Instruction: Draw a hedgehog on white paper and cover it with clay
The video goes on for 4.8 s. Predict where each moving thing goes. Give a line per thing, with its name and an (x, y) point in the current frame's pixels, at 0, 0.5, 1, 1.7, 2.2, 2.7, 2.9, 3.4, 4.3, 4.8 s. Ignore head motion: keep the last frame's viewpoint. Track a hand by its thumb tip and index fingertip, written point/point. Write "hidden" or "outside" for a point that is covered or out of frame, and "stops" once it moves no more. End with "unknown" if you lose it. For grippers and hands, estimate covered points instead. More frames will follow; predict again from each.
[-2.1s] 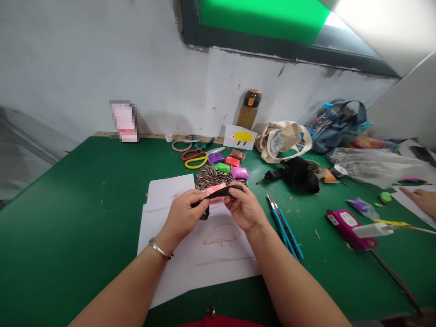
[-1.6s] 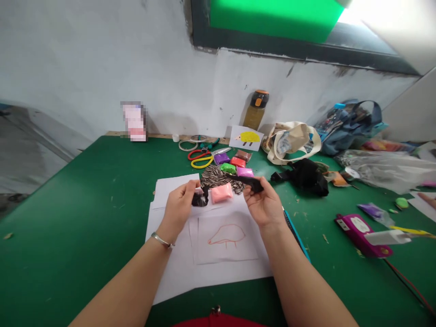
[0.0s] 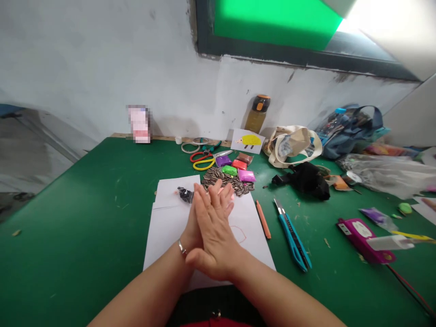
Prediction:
black clay lump: (218, 204) (217, 202) (219, 203) (223, 204) (224, 205) (224, 207) (226, 208) (222, 206) (226, 209) (224, 209)
left hand: (196, 183)/(222, 178) (206, 182)/(230, 180) (202, 182)/(221, 181) (223, 190)/(234, 192) (232, 208)/(231, 215) (231, 205)/(227, 213) (229, 200)/(227, 211) (227, 199)/(225, 210) (230, 202)/(228, 211) (231, 210)/(230, 213)
right hand: (189, 245)/(202, 189) (211, 215)/(218, 179) (200, 224)/(209, 187) (228, 203)/(228, 196) (231, 202)/(231, 204) (228, 201)/(228, 208) (229, 200)/(232, 209) (225, 203)/(224, 207) (225, 211)/(223, 216) (230, 206)/(227, 214)

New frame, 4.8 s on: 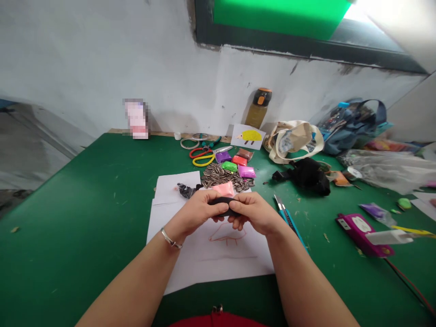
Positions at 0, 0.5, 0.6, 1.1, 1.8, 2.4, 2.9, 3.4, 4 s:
left hand: (232, 206)/(230, 209) (231, 207)/(232, 205) (231, 202)/(234, 204) (229, 195)/(229, 205) (229, 201)/(231, 197) (224, 191)/(228, 198) (225, 191)/(224, 204) (223, 190)/(227, 198) (230, 202)/(230, 205)
right hand: (230, 202)/(227, 210) (232, 199)/(231, 205) (231, 201)/(231, 206) (230, 199)/(231, 206) (230, 202)/(228, 203) (231, 202)/(230, 202) (232, 201)/(231, 202) (233, 201)/(231, 201) (229, 202)/(226, 198)

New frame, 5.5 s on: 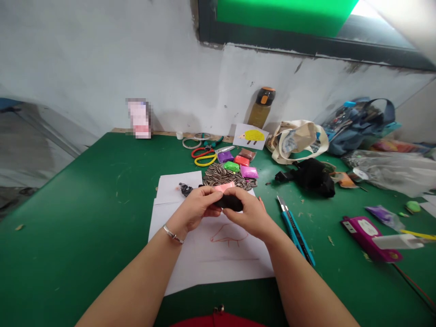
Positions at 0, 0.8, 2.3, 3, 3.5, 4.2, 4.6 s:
black clay lump: (230, 203) (236, 202) (236, 193) (228, 199) (229, 199) (227, 203) (231, 200)
left hand: (225, 191)/(223, 198) (232, 202)/(230, 200) (200, 179)/(202, 175) (229, 196)/(233, 201) (229, 194)/(230, 199) (230, 203)/(229, 210) (229, 192)/(229, 205)
right hand: (228, 209)/(222, 196) (231, 207)/(225, 198) (240, 193)/(236, 187) (229, 197)/(229, 198) (230, 195)/(232, 198) (231, 194)/(230, 199) (232, 195)/(235, 200)

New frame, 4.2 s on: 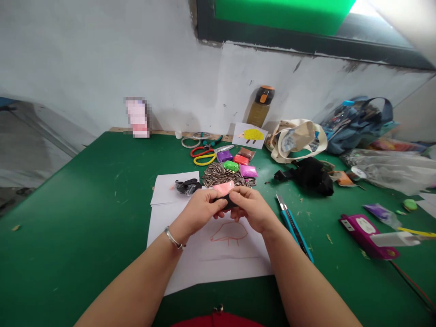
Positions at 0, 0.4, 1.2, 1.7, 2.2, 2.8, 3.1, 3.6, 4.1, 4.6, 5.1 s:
left hand: (230, 202)/(228, 209) (228, 192)/(228, 205) (230, 197)/(227, 206) (223, 186)/(228, 200) (228, 196)/(226, 203) (231, 199)/(230, 207) (231, 204)/(229, 211) (231, 200)/(229, 208) (229, 194)/(231, 205) (230, 199)/(225, 211) (227, 199)/(226, 202)
right hand: (230, 193)/(229, 198) (231, 195)/(234, 199) (228, 200)/(228, 204) (230, 202)/(228, 205) (232, 198)/(227, 199) (232, 196)/(231, 201) (232, 196)/(231, 203) (232, 195)/(231, 204) (233, 193)/(232, 203) (229, 202)/(226, 206) (234, 192)/(230, 200)

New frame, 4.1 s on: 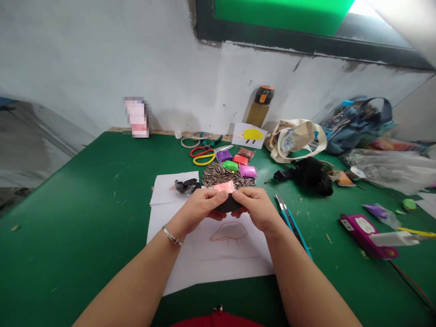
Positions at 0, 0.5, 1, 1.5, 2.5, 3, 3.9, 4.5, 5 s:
left hand: (229, 193)/(230, 205) (229, 199)/(225, 211) (227, 198)/(225, 202) (223, 197)/(221, 198) (226, 202)/(225, 206) (227, 205)/(225, 210) (225, 192)/(223, 203) (229, 203)/(225, 206) (228, 205)/(227, 204)
right hand: (232, 193)/(231, 203) (228, 202)/(226, 205) (233, 191)/(230, 200) (236, 194)/(233, 204) (236, 193)/(228, 205) (232, 199)/(227, 209) (228, 208)/(228, 206) (232, 194)/(228, 205) (225, 207)/(224, 205)

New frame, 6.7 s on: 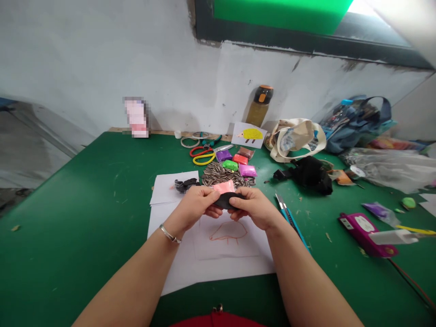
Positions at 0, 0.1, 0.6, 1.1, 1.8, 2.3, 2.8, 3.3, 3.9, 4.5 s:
left hand: (225, 191)/(222, 202) (224, 188)/(222, 201) (223, 190)/(221, 200) (225, 194)/(224, 199) (228, 201)/(226, 202) (227, 202)/(224, 204) (227, 200)/(224, 202) (226, 203)/(226, 204) (226, 198)/(224, 201) (224, 195)/(222, 201)
right hand: (230, 200)/(231, 201) (230, 199)/(232, 201) (235, 190)/(233, 199) (230, 200)/(228, 195) (229, 201)/(229, 197) (233, 197)/(227, 197) (233, 195)/(228, 197) (226, 204)/(226, 199) (226, 205)/(224, 195) (232, 197)/(231, 197)

